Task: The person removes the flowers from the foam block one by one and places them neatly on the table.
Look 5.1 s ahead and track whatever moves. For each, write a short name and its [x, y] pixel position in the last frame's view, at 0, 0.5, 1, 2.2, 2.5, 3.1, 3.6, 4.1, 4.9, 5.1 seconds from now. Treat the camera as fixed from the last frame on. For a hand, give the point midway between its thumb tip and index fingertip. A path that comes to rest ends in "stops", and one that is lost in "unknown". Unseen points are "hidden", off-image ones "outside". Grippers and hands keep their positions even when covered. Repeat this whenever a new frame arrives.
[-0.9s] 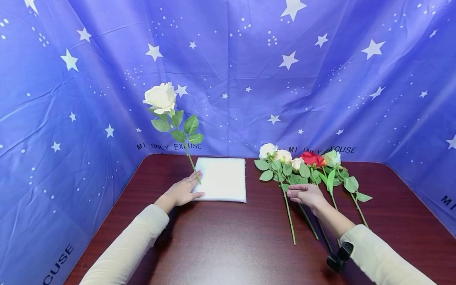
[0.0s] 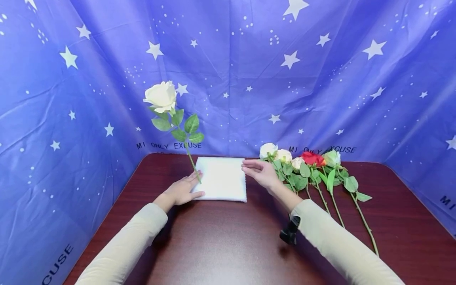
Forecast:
large cream rose: [180, 132] [180, 132] [180, 132] [204, 134] [211, 137] [218, 144] [222, 141] [233, 127] [261, 121] [263, 127]
right hand: [246, 167] [217, 164] [201, 162] [203, 164] [205, 166] [207, 166] [210, 163] [215, 152] [251, 153] [256, 158]

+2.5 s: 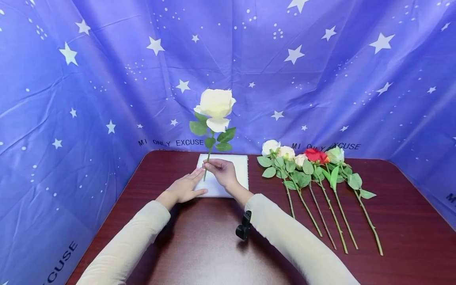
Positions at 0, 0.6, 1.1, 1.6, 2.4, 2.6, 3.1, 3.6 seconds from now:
large cream rose: [213, 135] [221, 141] [224, 138] [235, 124] [264, 118] [266, 124] [267, 151] [268, 178]
right hand: [208, 163] [209, 164] [213, 160] [218, 149] [254, 151] [259, 156] [270, 176] [274, 196]

